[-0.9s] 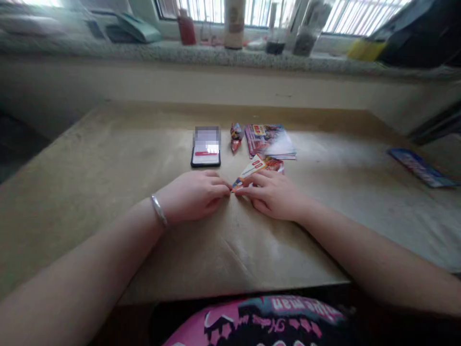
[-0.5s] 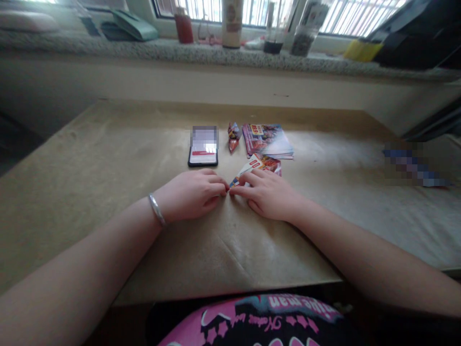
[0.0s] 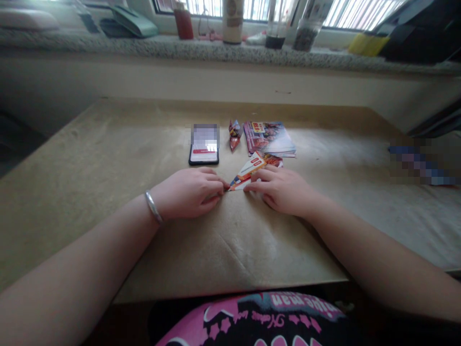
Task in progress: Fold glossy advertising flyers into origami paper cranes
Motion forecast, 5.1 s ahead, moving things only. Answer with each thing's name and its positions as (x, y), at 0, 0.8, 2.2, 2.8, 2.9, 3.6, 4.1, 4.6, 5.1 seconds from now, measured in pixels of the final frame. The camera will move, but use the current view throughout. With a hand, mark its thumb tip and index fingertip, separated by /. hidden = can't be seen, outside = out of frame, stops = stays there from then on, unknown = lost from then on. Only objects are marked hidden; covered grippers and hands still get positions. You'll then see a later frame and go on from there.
creased glossy flyer sheet: (252, 170) (256, 173) (252, 177) (246, 183) (247, 181) (251, 187) (248, 186) (245, 184) (245, 175)
left hand: (218, 198)/(223, 198) (216, 199)/(225, 199) (224, 198)/(238, 201) (231, 195)/(243, 188) (232, 196)/(242, 189) (237, 198)/(249, 188) (229, 187)/(235, 182) (221, 185)/(232, 180) (220, 189)/(228, 189)
right hand: (261, 192)/(244, 191) (291, 182)/(280, 188) (268, 179)/(263, 169) (264, 177)/(257, 169) (270, 173)/(264, 175) (265, 195)/(257, 181) (262, 194)/(252, 185) (266, 195)/(257, 190) (272, 188)/(263, 190)

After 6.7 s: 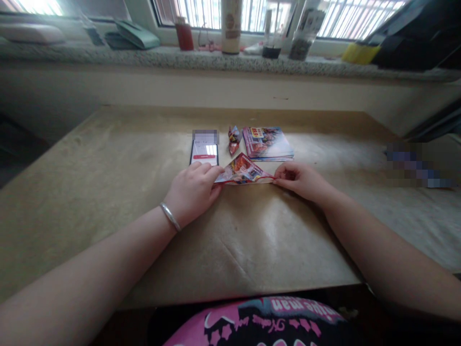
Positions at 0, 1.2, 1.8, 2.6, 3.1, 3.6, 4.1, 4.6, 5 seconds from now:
creased glossy flyer sheet: (243, 171) (247, 183) stops
left hand: (220, 183)/(222, 173) (235, 208)/(248, 191) (236, 218)/(251, 198) (236, 217)/(253, 199) (237, 217)/(253, 199) (237, 217)/(252, 198) (236, 210)/(252, 200) stops
right hand: (273, 182)/(276, 182) (269, 186)/(257, 189) (264, 187)/(257, 188) (259, 183)/(257, 182) (263, 173)/(259, 169) (265, 174)/(264, 177) (267, 178)/(268, 181) (270, 179)/(271, 181) (276, 182)/(271, 183)

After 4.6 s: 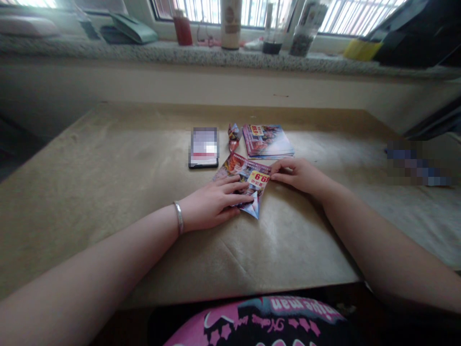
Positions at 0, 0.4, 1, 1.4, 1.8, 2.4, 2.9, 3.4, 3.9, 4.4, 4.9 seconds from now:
creased glossy flyer sheet: (248, 181) (249, 181) (248, 178) (248, 178) (247, 179) (247, 178) (250, 170) (253, 174) (250, 170) stops
left hand: (239, 210)/(255, 200) (238, 210)/(255, 200) (243, 213)/(258, 200) (243, 213)/(258, 199) (243, 213)/(252, 199) (243, 206)/(249, 196) (242, 203)/(252, 179) (255, 199)/(252, 162) (253, 193)/(260, 193) (253, 193)/(260, 190) (247, 193)/(257, 189)
right hand: (271, 177)/(272, 179) (278, 180)/(272, 181) (265, 170)/(262, 170) (265, 173)/(265, 173) (262, 175)/(269, 159) (261, 169)/(271, 173) (265, 164)/(275, 168) (263, 165)/(270, 166) (258, 171)/(263, 169) (258, 173)/(257, 150) (261, 171)/(263, 161)

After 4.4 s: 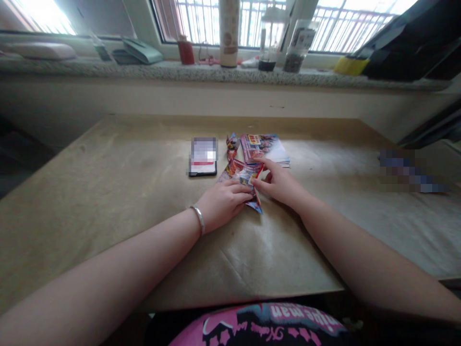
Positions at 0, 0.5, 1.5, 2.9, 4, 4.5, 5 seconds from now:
left hand: (248, 201)/(254, 198) (243, 201)/(252, 197) (249, 203)/(244, 162) (242, 185)/(239, 169) (241, 186)/(248, 179) stops
right hand: (253, 181)/(252, 160) (256, 180)/(258, 170) (254, 185)/(250, 178) (253, 188)/(248, 179) (256, 181)/(254, 178) stops

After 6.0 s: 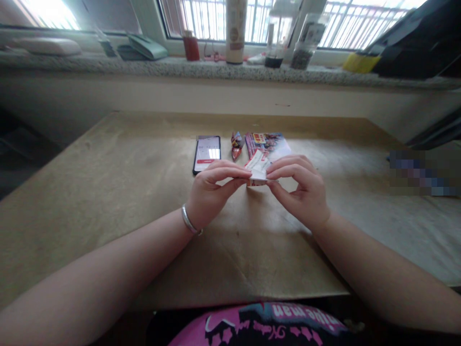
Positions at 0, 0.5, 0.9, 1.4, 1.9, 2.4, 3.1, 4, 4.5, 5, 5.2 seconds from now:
left hand: (248, 181)/(252, 178) (249, 179)/(248, 179) (250, 179)/(248, 179) (254, 180)/(248, 183) (254, 181)/(250, 182) (255, 182)/(251, 185) (254, 183)/(247, 186) (253, 183)/(244, 185) (253, 184)/(245, 186) (246, 179)/(242, 180) (242, 177)/(242, 178)
right hand: (268, 182)/(269, 182) (268, 182)/(266, 181) (269, 181)/(269, 186) (262, 183)/(261, 183) (260, 183)/(259, 185) (261, 183)/(260, 185) (260, 182)/(259, 185) (263, 179)/(262, 183) (265, 182)/(262, 184) (267, 176)/(266, 179) (269, 176)/(267, 178)

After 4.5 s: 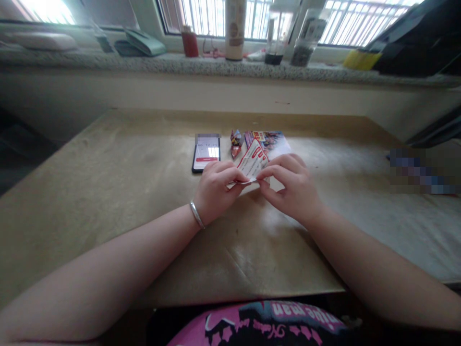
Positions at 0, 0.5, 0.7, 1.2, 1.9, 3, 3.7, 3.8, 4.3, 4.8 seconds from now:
creased glossy flyer sheet: (252, 163) (252, 159) (252, 160) (258, 168) (255, 173) (255, 172) (253, 176) (253, 176) (249, 174) (247, 174)
left hand: (252, 182)/(244, 185) (245, 177)/(241, 179) (240, 175)/(240, 177) (242, 179)/(246, 182) (233, 178)/(244, 185) (246, 196)/(259, 186) (255, 209)/(251, 191) (255, 209)/(251, 193) (249, 204)/(248, 199) (248, 202)/(252, 200)
right hand: (264, 180)/(261, 182) (266, 175)/(264, 177) (268, 174)/(266, 176) (274, 165)/(281, 149) (273, 177)/(276, 160) (276, 184)/(273, 186) (273, 188)/(268, 187) (273, 189)/(267, 187) (263, 186)/(258, 187) (263, 176)/(262, 173)

